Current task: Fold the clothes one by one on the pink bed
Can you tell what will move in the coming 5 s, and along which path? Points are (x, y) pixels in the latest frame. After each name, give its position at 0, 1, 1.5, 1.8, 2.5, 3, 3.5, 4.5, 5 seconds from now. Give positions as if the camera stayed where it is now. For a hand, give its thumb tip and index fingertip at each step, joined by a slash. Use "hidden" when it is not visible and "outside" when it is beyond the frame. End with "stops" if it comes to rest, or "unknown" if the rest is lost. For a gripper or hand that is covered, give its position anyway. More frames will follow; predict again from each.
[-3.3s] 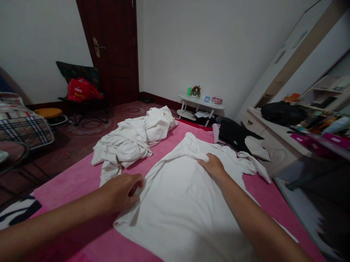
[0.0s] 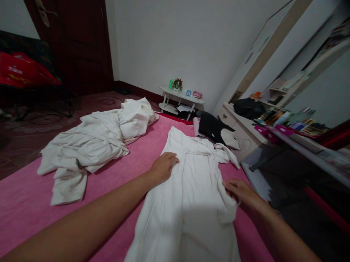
white long-sleeved top: (189, 193) hidden hidden (184, 191) (189, 181) (191, 179) (187, 181) (184, 182) (183, 184)
left hand: (173, 163)/(179, 162) (172, 164)/(179, 164) (170, 165)/(179, 164) (173, 154)/(176, 153) (187, 146)/(186, 139) (184, 140)/(187, 137) (177, 139)/(179, 138) (177, 137)/(181, 136) (180, 141)/(183, 138)

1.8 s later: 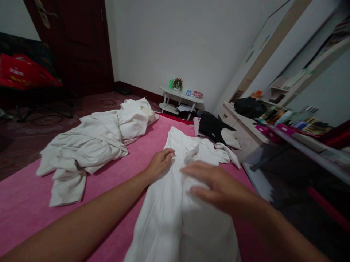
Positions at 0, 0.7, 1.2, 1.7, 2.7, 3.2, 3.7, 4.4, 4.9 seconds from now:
white long-sleeved top: (183, 193) (189, 182) (191, 180) (187, 181) (184, 183) (183, 185) (183, 197) (186, 196) (193, 189)
left hand: (173, 155)/(176, 154) (187, 147)/(186, 139) (184, 141)/(187, 137) (177, 140)/(179, 138) (177, 137)/(181, 136) (181, 141)/(183, 138) (167, 183)/(175, 168) (155, 193)/(163, 171) (179, 189)/(189, 175)
right hand: (196, 188)/(185, 173) (174, 205)/(163, 205) (189, 211)/(174, 214) (181, 236)/(173, 233) (193, 164)/(188, 163) (190, 167)/(187, 165) (187, 193)/(180, 180) (185, 193)/(184, 189) (216, 163)/(216, 159)

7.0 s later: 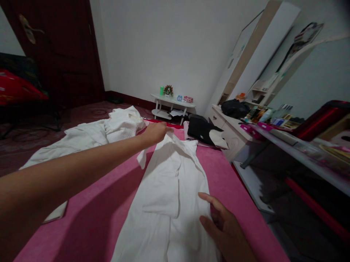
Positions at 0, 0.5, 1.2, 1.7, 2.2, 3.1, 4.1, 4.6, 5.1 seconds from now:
white long-sleeved top: (172, 193) (164, 186) (165, 184) (164, 188) (157, 190) (160, 190) (163, 184) stops
left hand: (165, 131)/(172, 130) (148, 130)/(153, 129) (180, 187)/(183, 172) (164, 218)/(175, 206) (140, 189)/(144, 195) (145, 142)/(143, 143) outside/(191, 234) (158, 236)/(170, 236) outside
right hand: (199, 215)/(197, 196) (173, 228)/(166, 204) (176, 147)/(179, 142) (176, 172)/(178, 161) (160, 235)/(150, 227) (173, 151)/(173, 149) (177, 153)/(178, 148) (173, 155)/(171, 148) (175, 154)/(176, 147)

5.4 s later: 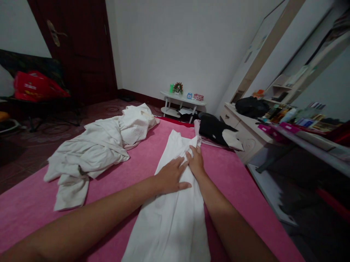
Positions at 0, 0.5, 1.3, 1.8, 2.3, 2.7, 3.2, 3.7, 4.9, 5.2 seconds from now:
white long-sleeved top: (175, 195) (175, 196) (173, 200) (172, 200) (171, 201) (173, 198) (176, 192) (177, 193) (181, 182) (181, 175)
left hand: (192, 188)/(190, 162) (190, 180)/(186, 161) (185, 176)/(186, 163) (185, 176)/(186, 164) (184, 171)/(185, 168) (183, 171)/(185, 167) (176, 197)/(184, 199) (154, 194)/(166, 191) (170, 164)/(169, 162) (173, 161)/(174, 151)
right hand: (187, 152)/(189, 145) (190, 144)/(194, 139) outside (194, 244)/(174, 247) (196, 225)/(187, 229) (192, 182)/(192, 175) (195, 198)/(193, 189) (205, 204)/(192, 193) (200, 179)/(200, 170) (202, 170)/(206, 158)

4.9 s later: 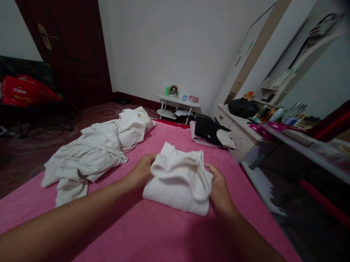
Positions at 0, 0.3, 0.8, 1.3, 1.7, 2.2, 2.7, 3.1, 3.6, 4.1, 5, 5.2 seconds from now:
white long-sleeved top: (178, 180) (179, 174) (178, 174) (178, 175) (186, 148) (185, 161) (184, 159) (183, 160) (184, 154) (210, 152) (226, 156) (228, 158)
left hand: (168, 164)/(167, 162) (171, 161)/(172, 151) (189, 176)/(192, 170) (171, 153)/(168, 143) (179, 129)/(172, 115) (160, 170)/(169, 174) (183, 162)/(186, 152) (173, 159)/(169, 149) (196, 190)/(202, 178) (188, 170)/(194, 170) (187, 172)/(193, 173) (187, 172)/(193, 173)
right hand: (196, 176)/(196, 168) (198, 168)/(202, 157) (185, 163)/(185, 154) (191, 155)/(197, 148) (202, 136)/(205, 133) (217, 174)/(208, 170) (185, 159)/(186, 149) (195, 156)/(204, 149) (181, 160)/(191, 144) (217, 155)/(207, 145) (222, 164)/(212, 153) (215, 165)/(211, 153)

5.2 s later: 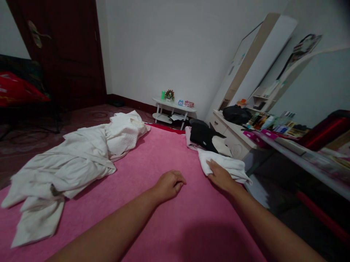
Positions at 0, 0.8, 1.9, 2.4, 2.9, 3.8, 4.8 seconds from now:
white long-sleeved top: (224, 167) (218, 178) stops
crumpled white long-sleeved shirt: (68, 160) (68, 160) (59, 175) (126, 200) (135, 213) (171, 198) (186, 205)
left hand: (181, 184)/(187, 185) (176, 181)/(182, 180) (102, 141)/(107, 137) (161, 254)/(171, 229) (113, 182)/(118, 183) (132, 192)/(139, 168) (154, 208)/(167, 203)
right hand: (210, 175)/(207, 161) (180, 176)/(176, 164) (177, 173)/(177, 166) (191, 165)/(185, 164) (152, 209)/(148, 180) (187, 169)/(191, 160) unknown

